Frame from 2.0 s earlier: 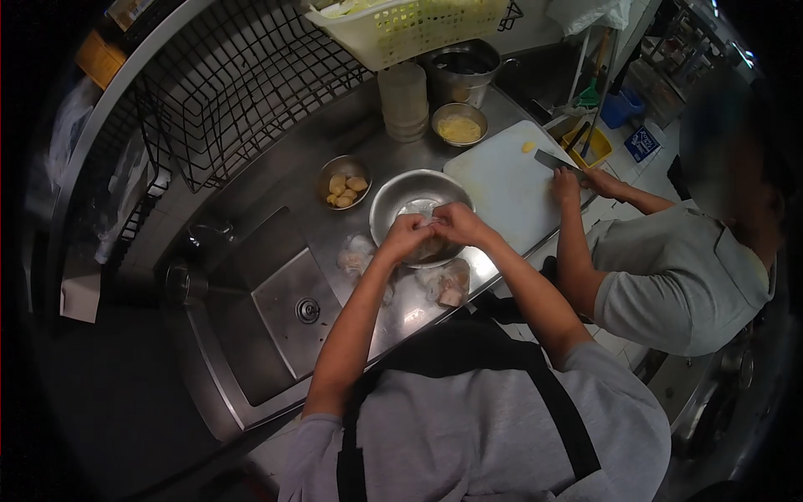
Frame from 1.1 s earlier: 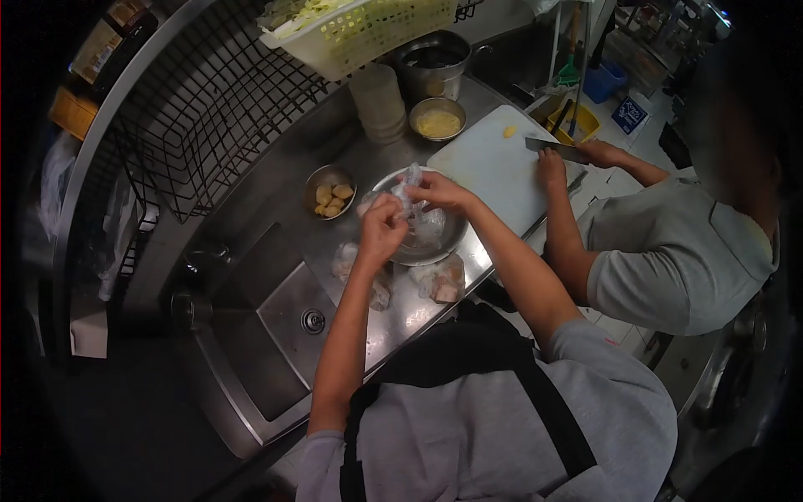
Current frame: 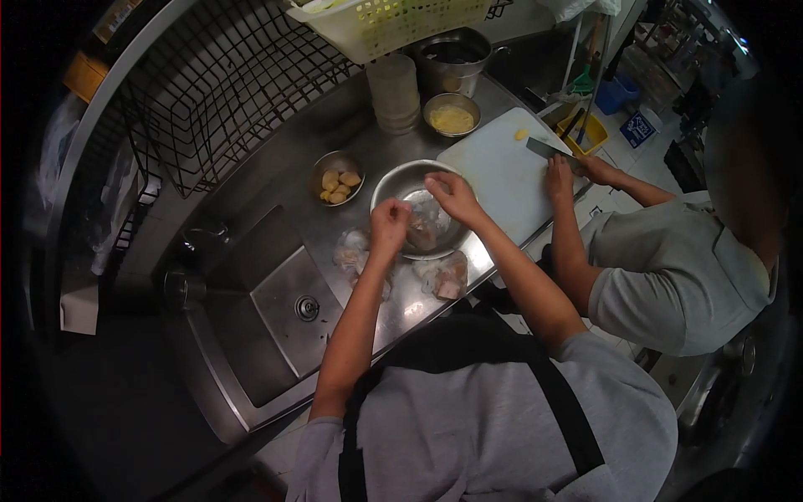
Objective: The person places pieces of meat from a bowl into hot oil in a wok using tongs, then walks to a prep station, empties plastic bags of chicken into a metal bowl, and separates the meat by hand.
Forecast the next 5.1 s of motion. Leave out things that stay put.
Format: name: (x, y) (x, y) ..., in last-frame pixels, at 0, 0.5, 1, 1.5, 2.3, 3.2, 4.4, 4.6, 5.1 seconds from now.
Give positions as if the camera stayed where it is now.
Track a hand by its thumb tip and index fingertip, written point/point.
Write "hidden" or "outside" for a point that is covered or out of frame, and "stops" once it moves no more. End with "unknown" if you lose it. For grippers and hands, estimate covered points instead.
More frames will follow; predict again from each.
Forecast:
clear plastic bag of browned meat: (424, 225) (415, 221) (411, 209) (416, 198) (412, 198) (451, 128) hidden hidden hidden
large clear plastic bag of meat: (355, 255) (355, 255) (355, 255) (355, 255) (355, 255) (355, 255) (357, 267) (347, 272) (335, 279)
left hand: (409, 204)/(407, 211) (408, 186)/(401, 197) (388, 184)/(388, 187) (400, 189)/(400, 190) (404, 199)/(402, 195) (392, 213)/(384, 189) (361, 270)/(355, 256) (348, 276)/(343, 266) (336, 273)/(329, 268)
right hand: (427, 185)/(428, 183) (417, 201)/(418, 196) (415, 191)/(418, 191) (422, 180)/(426, 178) (420, 189)/(426, 187) (477, 127)/(471, 123) (409, 269)/(404, 260) (373, 284)/(365, 270) (355, 269)/(344, 250)

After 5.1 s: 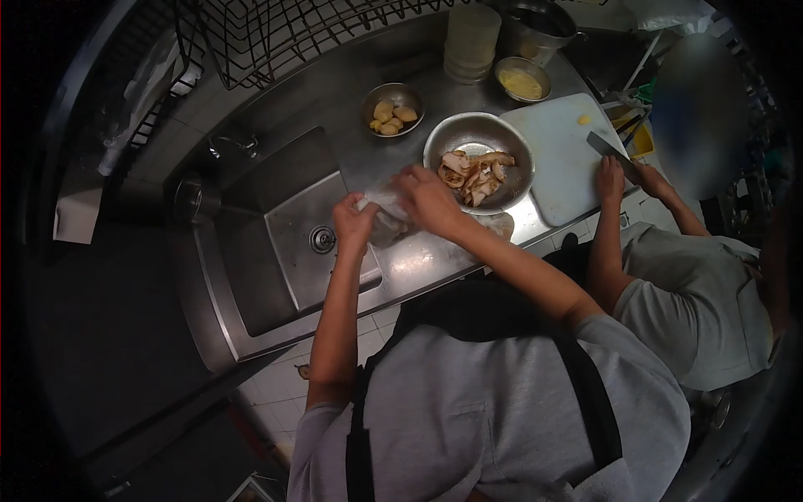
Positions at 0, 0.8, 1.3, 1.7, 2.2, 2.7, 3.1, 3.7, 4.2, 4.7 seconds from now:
large clear plastic bag of meat: (386, 211) (393, 195) (397, 191) (424, 155) (498, 146) (495, 137) (503, 149) (511, 136) (528, 112) (508, 128)
left hand: (378, 207)/(371, 200) (385, 191)/(386, 193) (378, 197)/(359, 185) (361, 171)/(353, 161) (451, 161)/(446, 147) (450, 133)/(452, 135) (460, 159)/(457, 158) (456, 130)/(457, 120) (478, 107)/(482, 108) (480, 123)/(481, 119)
right hand: (404, 206)/(397, 183) (405, 184)/(403, 177) (432, 175)/(421, 149) (484, 146)/(476, 136) (520, 154)/(523, 137) (514, 125)/(512, 129) (513, 145)/(512, 139) (509, 114)/(507, 119) (530, 102)/(525, 107) (513, 129)/(510, 120)

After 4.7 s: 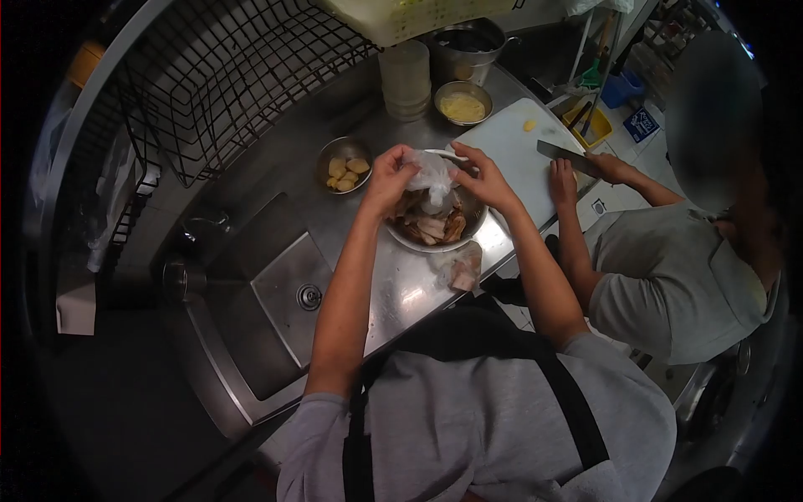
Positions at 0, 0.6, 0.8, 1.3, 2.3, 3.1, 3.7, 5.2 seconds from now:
large clear plastic bag of meat: (432, 177) (425, 169) (431, 182) (594, 91) hidden hidden hidden hidden
small knotted plastic bag of meat: hidden (435, 205) (438, 205) (446, 203) (402, 197) (418, 185) (429, 186) (431, 196)
left hand: (420, 166)/(420, 161) (408, 174)/(413, 162) (422, 169)/(426, 156) (430, 213)/(445, 192) (406, 201)/(398, 190) (424, 198)/(418, 194) (421, 198)/(423, 196) (405, 203)/(398, 195)
right hand: (453, 163)/(449, 154) (444, 147)/(443, 143) (433, 172)/(433, 152) (597, 85)/(607, 90) (412, 211)/(410, 184) (419, 194)/(419, 186) (425, 211)/(432, 198) (460, 188)/(454, 172)

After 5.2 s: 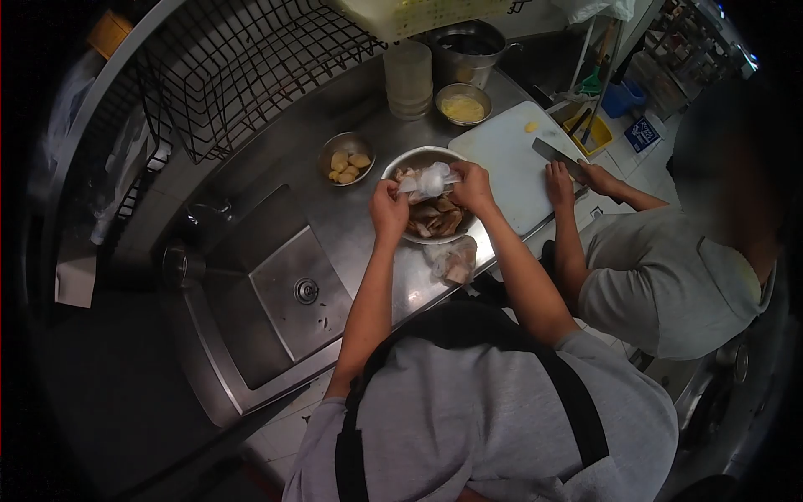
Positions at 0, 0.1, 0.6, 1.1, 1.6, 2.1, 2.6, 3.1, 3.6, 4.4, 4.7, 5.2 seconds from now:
small knotted plastic bag of meat: (428, 186) (427, 185) (428, 179) (432, 170) (438, 161) (440, 159) (434, 166) (460, 162) (470, 166) (443, 174) (443, 173) (451, 148)
left hand: (403, 194)/(396, 186) (400, 193)/(397, 187) (416, 188)/(418, 181) (412, 174)/(413, 171) (425, 173)/(429, 167) (426, 175)/(429, 173) (412, 183)/(409, 163) (413, 220)/(411, 215) (402, 216)/(400, 212) (424, 185)/(419, 173) (425, 201)/(422, 182) (421, 195)/(416, 178)
right hand: (456, 181)/(451, 167) (450, 186)/(446, 170) (444, 183)/(440, 173) (439, 172)/(433, 170) (444, 165)/(438, 159) (448, 166)/(441, 160) (440, 172)/(434, 162) (462, 167)/(459, 159) (470, 168)/(467, 164) (448, 179)/(446, 179) (450, 173)/(446, 169) (457, 149)/(451, 145)

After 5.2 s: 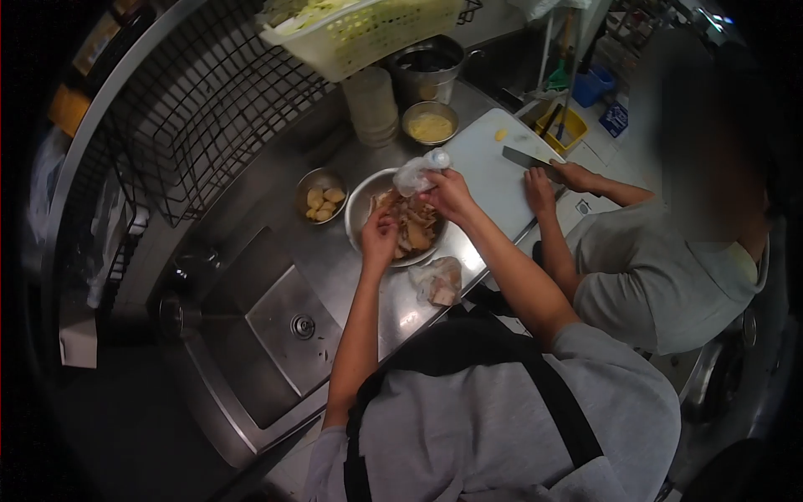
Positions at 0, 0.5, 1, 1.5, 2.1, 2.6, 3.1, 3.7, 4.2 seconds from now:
small knotted plastic bag of meat: (420, 173) (567, 115) hidden hidden hidden hidden hidden hidden hidden
clear plastic bag of pale chicken: (438, 281) (438, 281) (430, 284) (433, 281) (437, 249) (391, 299) (373, 322) (381, 286) (382, 289)
left hand: (397, 225)/(390, 208) (372, 296)/(368, 282) (402, 291)/(398, 273) (411, 231)/(403, 198) (430, 264)/(417, 234) (383, 308)/(377, 300) (364, 332)/(358, 327) (376, 292)/(363, 284) (364, 277)/(360, 273)
right hand: (426, 174)/(419, 170) (556, 103)/(539, 103) (444, 294)/(435, 259) (444, 298)/(438, 268) (445, 255)/(439, 239) (399, 241)/(381, 210) (395, 195)/(395, 181) (391, 281)/(391, 272) (381, 269)/(375, 262)

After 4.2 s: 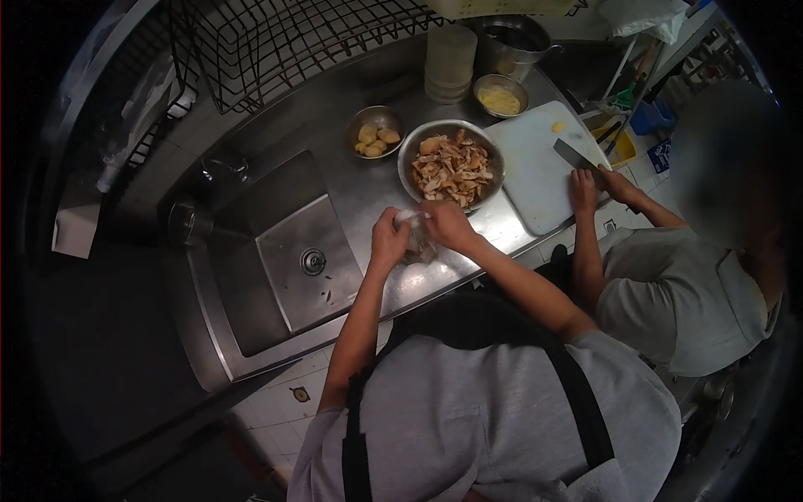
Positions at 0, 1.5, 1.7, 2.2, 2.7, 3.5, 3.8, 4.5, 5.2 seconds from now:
clear plastic bag of pale chicken: (417, 238) (452, 164) (460, 163) (455, 156) (473, 139) (477, 119) (482, 126) (466, 131) (474, 151)
left hand: (404, 221)/(401, 216) (447, 160)/(440, 148) (444, 158)/(443, 158) (444, 132)/(436, 137) (443, 112)/(434, 119) (448, 104)/(440, 110) (443, 94)/(435, 100) (433, 94)/(424, 101) (440, 123)/(437, 123)
right hand: (425, 217)/(421, 208) (476, 164)/(481, 151) (486, 150)/(487, 137) (474, 152)/(473, 144) (502, 111)/(500, 92) (510, 96)/(506, 78) (509, 85)/(503, 68) (489, 95)/(490, 75) (484, 119)/(486, 119)

